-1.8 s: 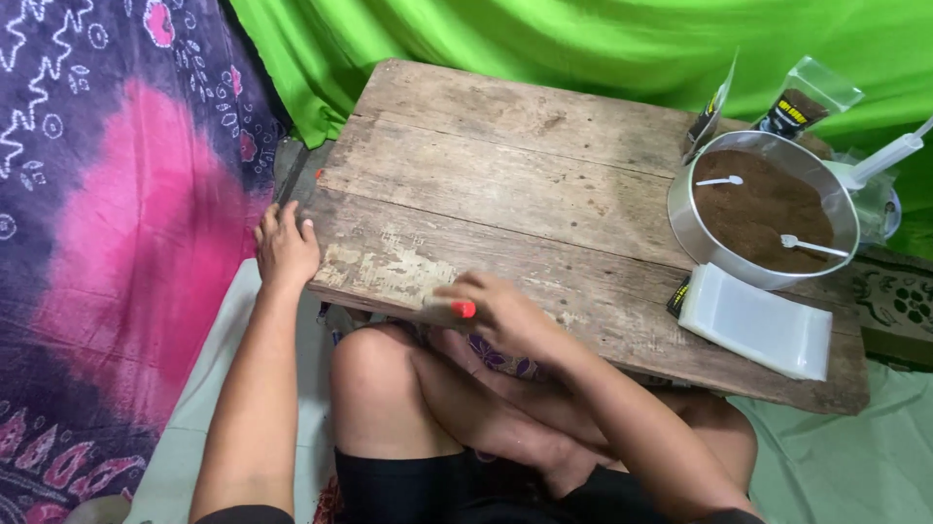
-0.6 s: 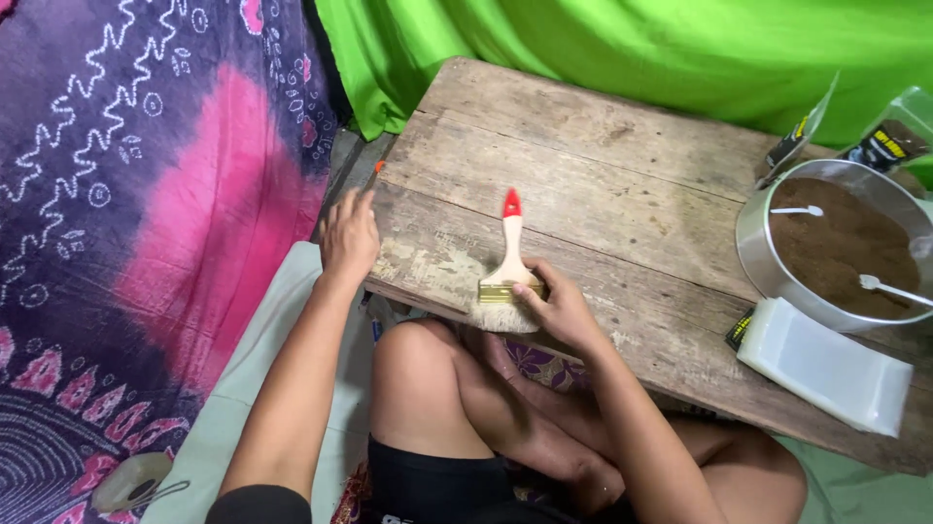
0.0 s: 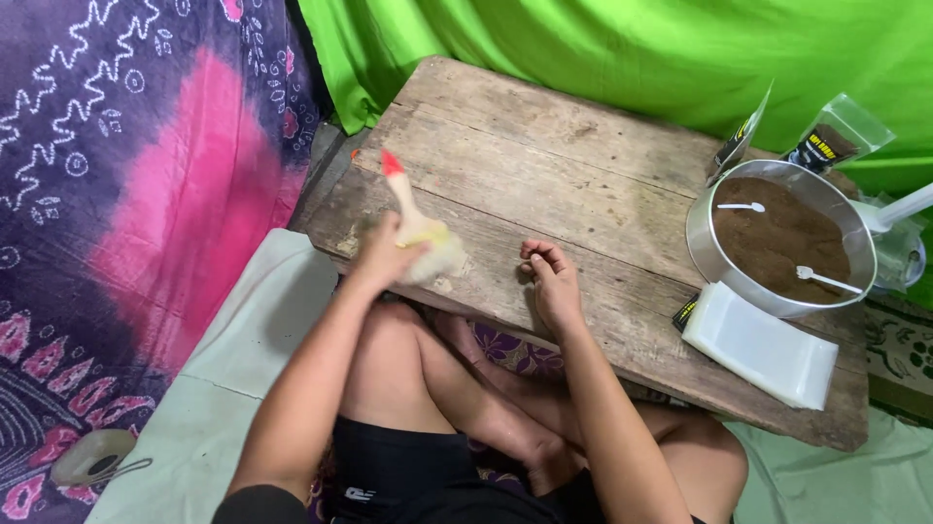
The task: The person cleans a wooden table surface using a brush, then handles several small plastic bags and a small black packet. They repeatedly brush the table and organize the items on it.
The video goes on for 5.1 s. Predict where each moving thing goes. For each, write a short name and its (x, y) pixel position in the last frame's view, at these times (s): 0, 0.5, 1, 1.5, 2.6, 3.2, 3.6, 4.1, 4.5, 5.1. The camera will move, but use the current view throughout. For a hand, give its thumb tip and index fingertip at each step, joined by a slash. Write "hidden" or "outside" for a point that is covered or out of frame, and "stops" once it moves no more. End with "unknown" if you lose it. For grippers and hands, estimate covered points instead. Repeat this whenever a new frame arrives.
paintbrush with red-tipped handle: (417, 230) (418, 212) (489, 267) (629, 239) (599, 301) (583, 349) (595, 326) (768, 432) (926, 422) (854, 404)
left hand: (423, 248)/(400, 229) (424, 218)/(401, 209) (473, 273)/(470, 245) (412, 240)/(398, 211) (410, 241)/(398, 210) (411, 245)/(398, 213) (409, 245)/(398, 213) (409, 245)/(396, 209) (407, 243)/(393, 206) (403, 241)/(394, 209)
right hand: (533, 256)/(527, 240) (522, 261)/(515, 249) (485, 296)/(492, 259) (625, 259)/(630, 233) (593, 330)/(587, 300) (597, 366)/(584, 330) (616, 356)/(599, 326) (764, 459)/(781, 431) (930, 430)/outside (878, 432)/(878, 402)

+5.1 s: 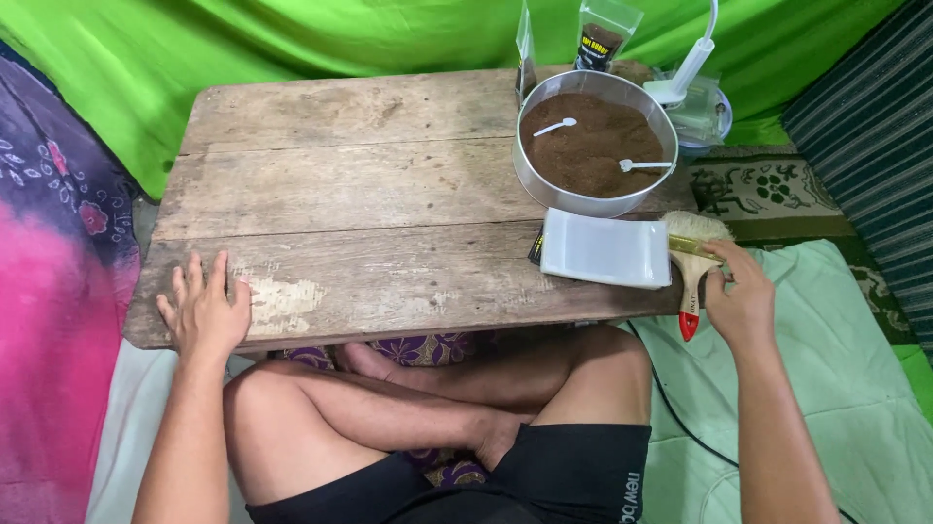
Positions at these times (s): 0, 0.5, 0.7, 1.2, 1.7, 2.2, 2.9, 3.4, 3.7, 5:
labelled coffee pouch, less full: (523, 61) (523, 61) (523, 61) (523, 61) (507, 49) (279, 134) (295, 148) (292, 133) stops
labelled coffee pouch, fuller: (601, 39) (601, 39) (601, 39) (601, 39) (601, 39) (601, 39) (601, 39) (601, 39) (601, 39) (359, 105)
left hand: (244, 285)/(222, 256) (514, 260)/(516, 249) (555, 232)/(542, 228) (479, 148)/(492, 128) (498, 73)/(494, 59) (300, 146)/(227, 112) (320, 174)/(286, 159) (314, 170)/(265, 141) (309, 163)/(280, 143) (316, 167)/(284, 143)
right hand: (715, 276)/(707, 250) (649, 267)/(674, 245) (653, 258)/(671, 243) (651, 295)/(674, 274) (641, 311)/(676, 278) (639, 307)/(667, 274) (644, 315)/(671, 275) (713, 230)/(720, 211) (659, 86)/(697, 51) (371, 130)/(379, 113)

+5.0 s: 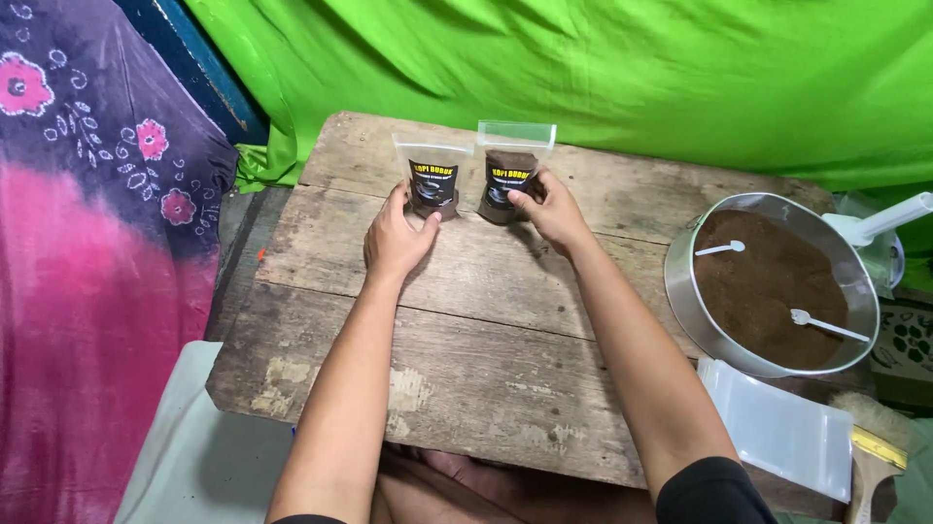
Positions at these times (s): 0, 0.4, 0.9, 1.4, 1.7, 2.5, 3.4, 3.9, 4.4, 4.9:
stack of empty clear plastic bags: (777, 429) (777, 429) (777, 429) (774, 416) (785, 422) (797, 425) (681, 464) (579, 412) stops
labelled coffee pouch, less full: (432, 178) (432, 187) (443, 194) stops
left hand: (436, 220)/(408, 185) (424, 224)/(408, 194) (421, 305)/(416, 262) (699, 393)/(672, 360) (735, 406)/(687, 358) (783, 407)/(729, 368) (610, 458)/(635, 427) (531, 416)/(522, 357) (537, 413)/(529, 360) (538, 413)/(523, 361)
right hand: (508, 196)/(518, 176) (502, 213)/(520, 174) (811, 469)/(801, 452) (818, 450)/(845, 433) (821, 453)/(844, 425) (795, 445)/(822, 422) (683, 487)/(732, 457) (602, 449)/(634, 387) stops

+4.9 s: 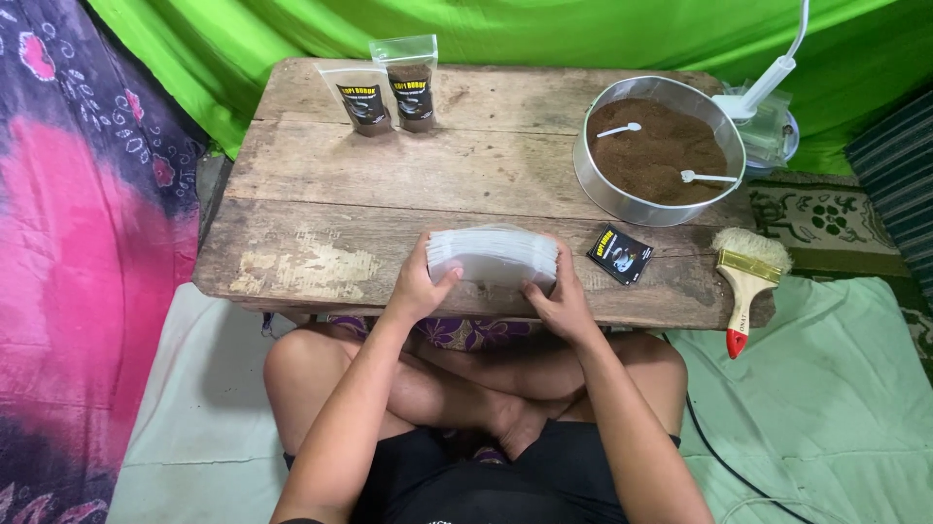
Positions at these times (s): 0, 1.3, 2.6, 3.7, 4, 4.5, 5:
stack of empty clear plastic bags: (493, 256) (530, 231) (527, 236) (536, 235) (540, 236) (512, 239) (493, 240)
left hand: (464, 272)/(448, 232) (505, 264)/(486, 248) (501, 251)/(494, 247) (524, 246)/(509, 230) (526, 249)/(513, 237) (476, 230)/(499, 217) (467, 255)/(451, 207)
right hand: (521, 287)/(541, 236) (564, 220)/(564, 193) (558, 265)/(557, 242) (562, 268)/(573, 245) (564, 269)/(573, 246) (515, 268)/(574, 207) (523, 271)/(535, 237)

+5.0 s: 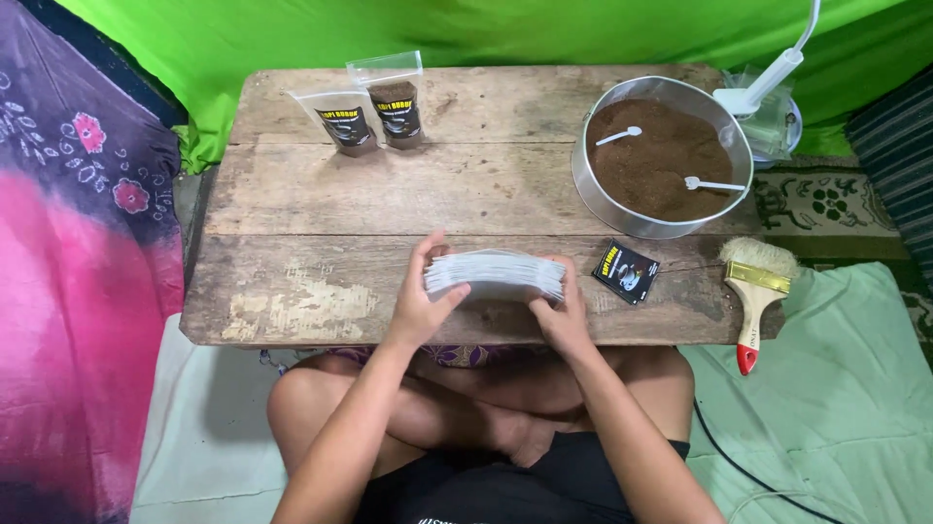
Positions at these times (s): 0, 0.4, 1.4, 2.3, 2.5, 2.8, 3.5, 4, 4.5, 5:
stack of empty clear plastic bags: (494, 274) (502, 275) (497, 272) (494, 273) (495, 277) (490, 275) (501, 310) (490, 275) (481, 286) (485, 272)
left hand: (468, 289)/(447, 237) (463, 299)/(452, 249) (463, 299)/(451, 248) (453, 297)/(443, 255) (448, 297)/(426, 257) (441, 298)/(426, 257) (499, 334)/(483, 274) (486, 282)/(474, 271) (467, 296)/(433, 216) (457, 280)/(436, 253)
right hand: (528, 296)/(538, 259) (531, 299)/(547, 255) (534, 308)/(580, 235) (534, 301)/(538, 265) (530, 299)/(535, 273) (523, 305)/(539, 269) (541, 311)/(526, 263) (517, 302)/(516, 272) (525, 283)/(503, 257) (511, 296)/(518, 239)

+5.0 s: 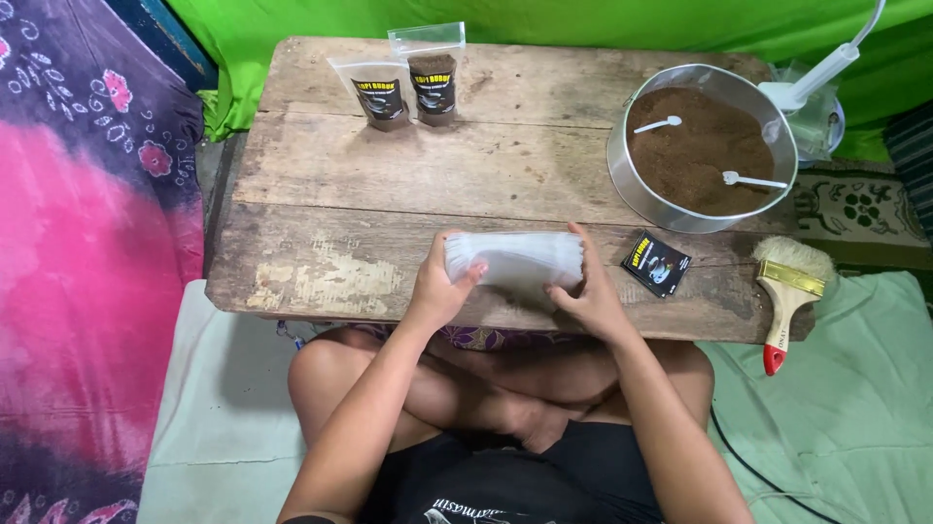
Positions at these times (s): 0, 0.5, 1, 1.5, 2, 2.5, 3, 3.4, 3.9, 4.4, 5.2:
stack of empty clear plastic bags: (513, 261) (518, 266) (512, 267) (510, 265) (511, 266) (515, 272) (524, 289) (522, 308) (531, 281) (532, 297) (524, 274)
left hand: (484, 267)/(464, 239) (491, 275)/(472, 244) (485, 286)/(461, 242) (483, 294)/(458, 235) (476, 299)/(448, 225) (477, 286)/(465, 255) (479, 296)/(474, 263) (499, 313)/(526, 268) (503, 298)/(496, 276) (493, 280)/(501, 277) (492, 286)/(477, 257)
right hand: (539, 287)/(549, 229) (552, 292)/(568, 249) (541, 294)/(563, 240) (545, 296)/(576, 231) (543, 300)/(559, 242) (546, 289)/(559, 256) (561, 323)/(566, 267) (536, 317)/(529, 288) (532, 276)/(544, 291) (550, 322)/(567, 253) (546, 299)/(570, 250)

